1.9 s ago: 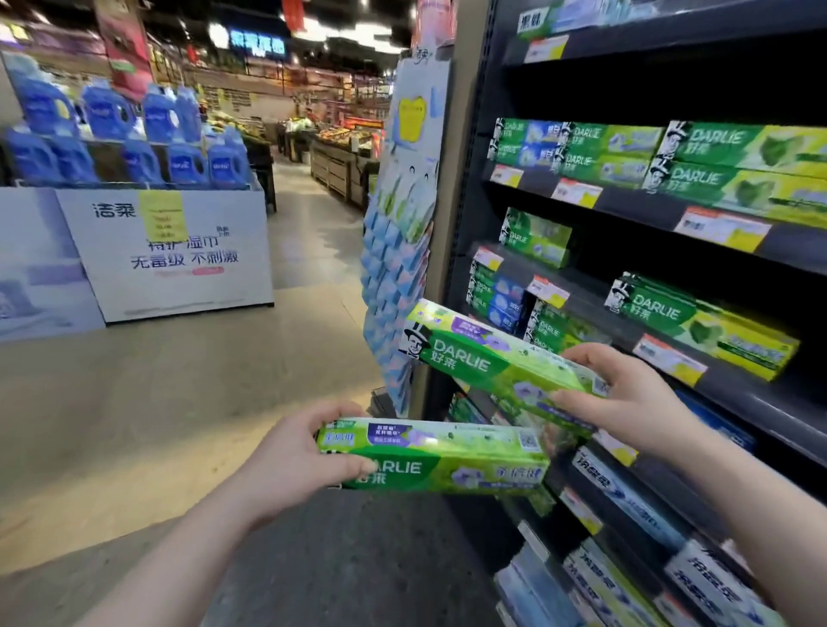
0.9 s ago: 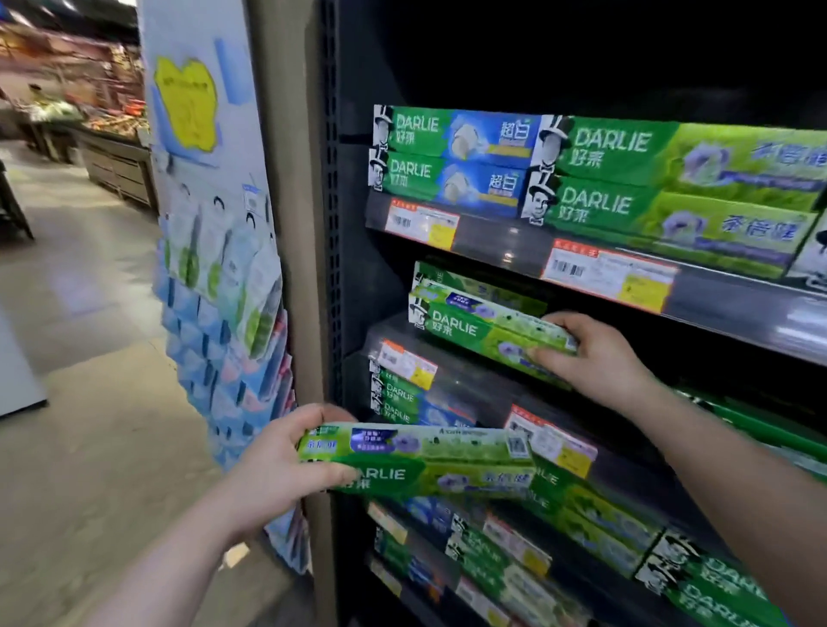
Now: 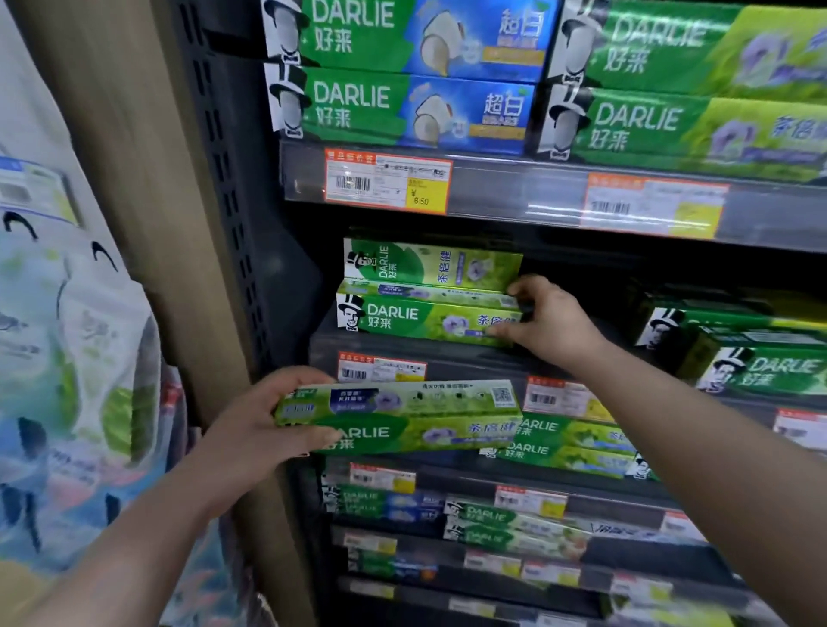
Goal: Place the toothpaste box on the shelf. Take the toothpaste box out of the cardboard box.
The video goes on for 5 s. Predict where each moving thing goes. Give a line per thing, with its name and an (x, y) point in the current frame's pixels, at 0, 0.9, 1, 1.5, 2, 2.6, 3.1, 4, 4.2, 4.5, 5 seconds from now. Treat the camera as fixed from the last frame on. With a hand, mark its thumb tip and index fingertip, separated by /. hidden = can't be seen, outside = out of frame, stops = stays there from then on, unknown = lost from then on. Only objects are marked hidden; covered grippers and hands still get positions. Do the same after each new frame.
green Darlie toothpaste box: (429, 317) (429, 326) (429, 326) (426, 323) (426, 321) (426, 316) (427, 316) (505, 330) hidden hidden hidden
green Darlie toothpaste box: (401, 418) (436, 284) (434, 284) (429, 279) (431, 278) (431, 274) (431, 275) (521, 293) hidden hidden hidden
left hand: (340, 445)/(341, 389) (391, 286)/(384, 253) (391, 277)/(373, 242) (372, 275)/(350, 263) (368, 281)/(359, 281) (371, 282)/(360, 277) (379, 290)/(328, 247) outside/(722, 540) outside unknown
right hand: (482, 330)/(506, 292) (543, 333)/(555, 297) (538, 333)/(549, 296) (505, 313)/(514, 288) (505, 301)/(533, 336) (504, 300)/(537, 331) (505, 303)/(517, 302) outside outside unknown

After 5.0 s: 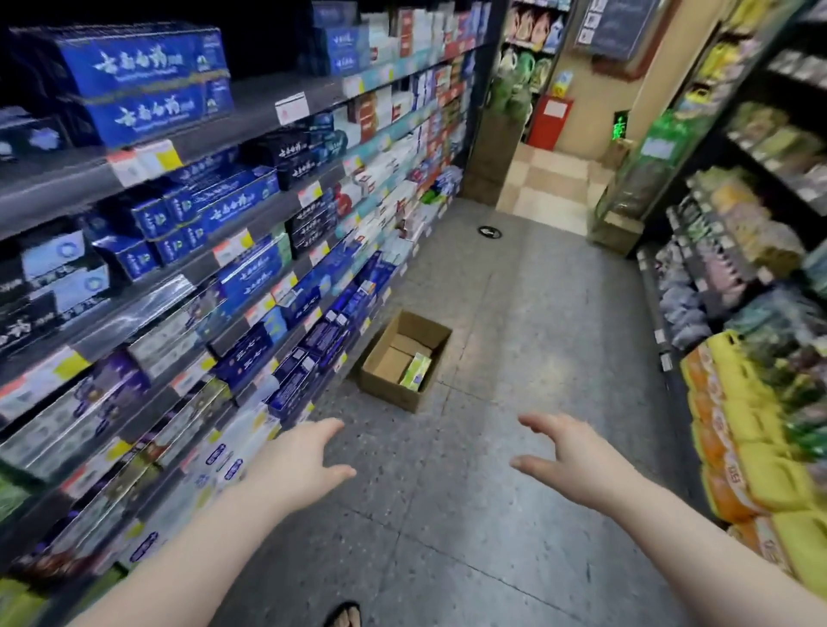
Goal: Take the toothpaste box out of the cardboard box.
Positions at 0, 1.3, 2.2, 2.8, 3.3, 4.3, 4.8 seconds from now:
green Darlie toothpaste box: (412, 370) (412, 370) (412, 370) (412, 370) (408, 355) (406, 281) (413, 210)
green Darlie toothpaste box: (420, 374) (420, 374) (420, 374) (420, 374) (422, 370) (422, 306) (448, 228)
left hand: (359, 463)/(344, 413) (455, 271)/(430, 268) (426, 328)/(410, 333) (420, 374)/(397, 373) (422, 383)/(400, 380) (431, 323)/(417, 318) (461, 249)/(440, 249)
right hand: (507, 457)/(514, 411) (502, 242)/(490, 236) (428, 311)/(417, 313) (423, 363)/(406, 363) (420, 350)/(407, 347) (420, 277)/(406, 276) (422, 209)/(409, 203)

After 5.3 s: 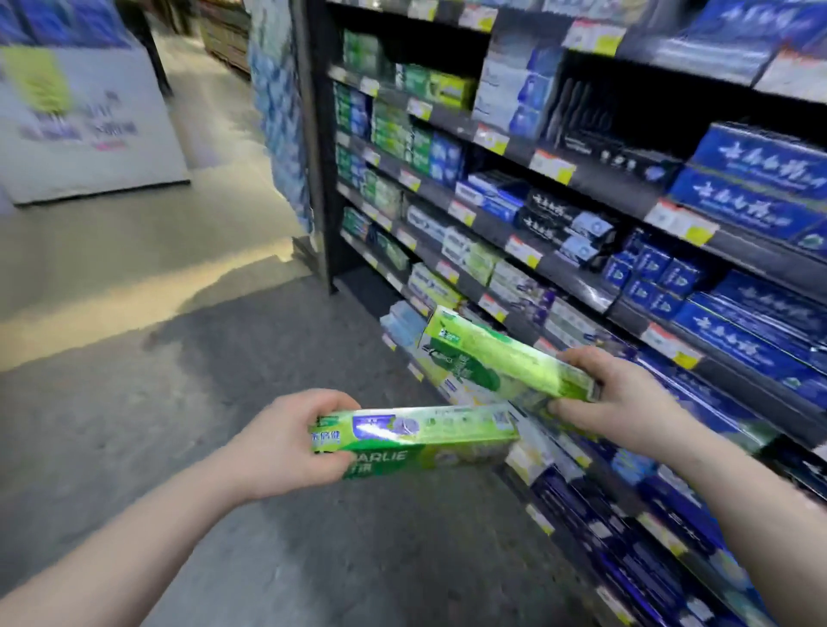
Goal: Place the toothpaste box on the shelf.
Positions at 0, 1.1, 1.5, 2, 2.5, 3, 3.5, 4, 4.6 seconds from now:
green Darlie toothpaste box: (507, 361) (281, 85) (273, 58) (303, 31) (340, 37) (333, 40) (331, 44) stops
green Darlie toothpaste box: (416, 440) (231, 109) (217, 67) (274, 67) (310, 54) (313, 54) (322, 65) (324, 31) (346, 38)
left hand: (346, 460)/(366, 424) (201, 128)/(211, 124) (200, 83)/(213, 75) (263, 81)/(267, 71) (299, 67)/(303, 57) (306, 62)/(313, 57) (318, 75)/(320, 61) (320, 42)/(326, 36) (339, 36)/(355, 32)
right hand: (548, 404)/(544, 363) (302, 96)/(302, 82) (292, 70)/(300, 59) (329, 51)/(331, 41) (358, 52)/(369, 43) (355, 55)/(367, 44) (354, 59)/(364, 54) (375, 39)/(383, 42) (377, 69)/(387, 71)

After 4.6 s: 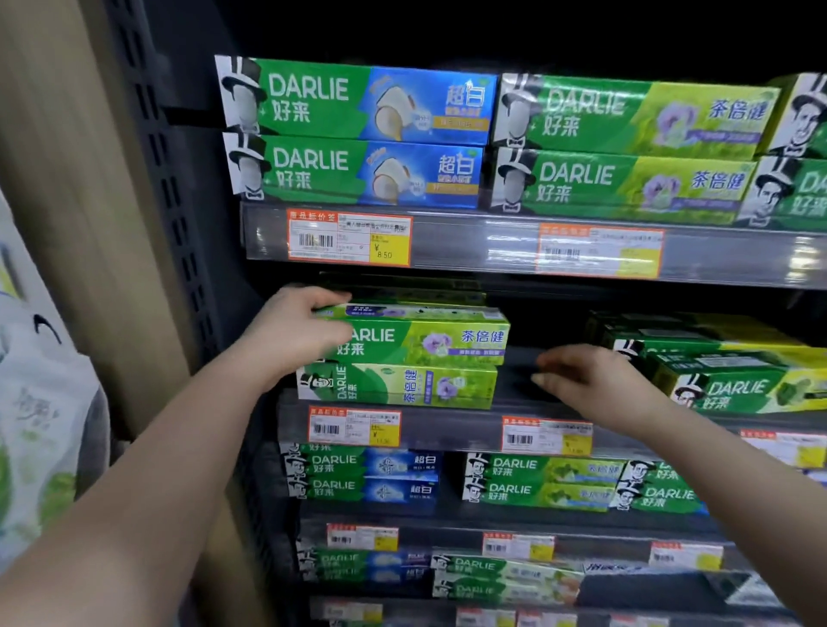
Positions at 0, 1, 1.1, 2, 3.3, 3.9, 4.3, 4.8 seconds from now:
green Darlie toothpaste box: (407, 335) (395, 336) (394, 336) (395, 334) (403, 337) (403, 336) (402, 338) (389, 339)
left hand: (348, 330)/(357, 292) (336, 365)/(333, 356) (336, 359)/(330, 351) (354, 373)/(344, 352) (352, 365)/(344, 346) (352, 364)/(344, 347) (353, 365)/(338, 341) (362, 388)/(303, 316)
right hand: (531, 377)/(533, 363) (474, 362)/(485, 376) (476, 364)/(483, 375) (451, 377)/(456, 357) (465, 364)/(471, 356) (464, 366)/(470, 354) (462, 367)/(470, 354) (483, 369)/(519, 320)

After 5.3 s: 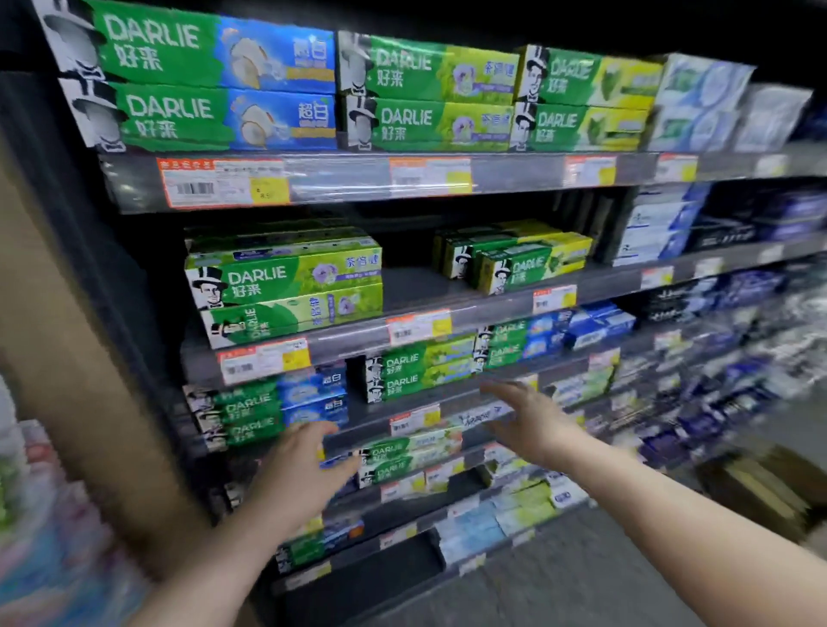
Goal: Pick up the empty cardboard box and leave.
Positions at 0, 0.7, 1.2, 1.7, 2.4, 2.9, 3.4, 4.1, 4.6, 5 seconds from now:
open brown cardboard box: (769, 494) (769, 494) (769, 494) (769, 494) (769, 494) (769, 494) (769, 494) (775, 496) (795, 494) outside
left hand: (362, 452)/(340, 420) outside/(745, 608) outside outside outside outside outside/(819, 459) (776, 502)/(749, 504) (795, 499)/(768, 500) outside/(821, 461)
right hand: (476, 418)/(476, 379) outside outside outside outside outside outside (826, 480)/(813, 468) outside outside

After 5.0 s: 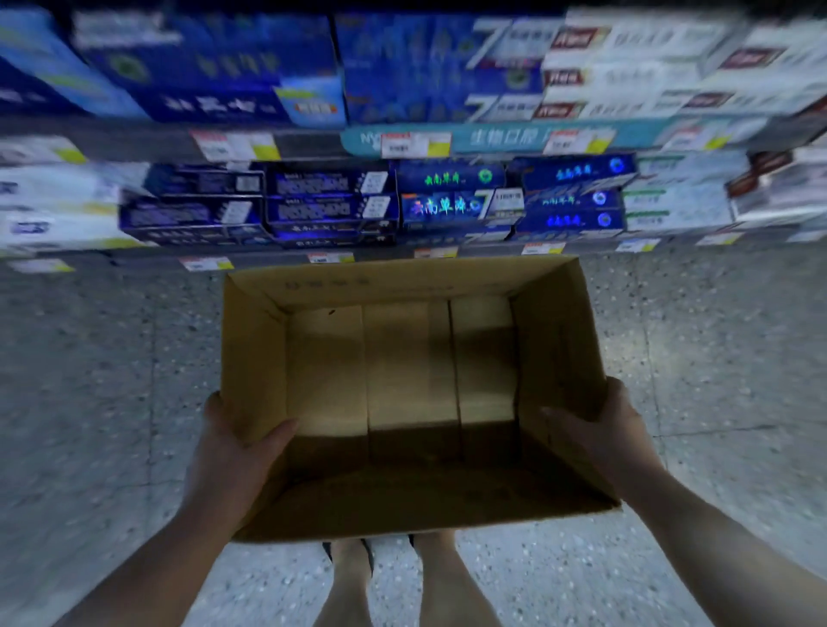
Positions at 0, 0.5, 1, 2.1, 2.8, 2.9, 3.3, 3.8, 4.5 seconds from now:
open brown cardboard box: (413, 398) (280, 412) hidden hidden hidden hidden hidden hidden hidden
left hand: (297, 421)/(231, 387) outside unknown
right hand: (536, 407)/(586, 377) (711, 416)/(793, 254) unknown

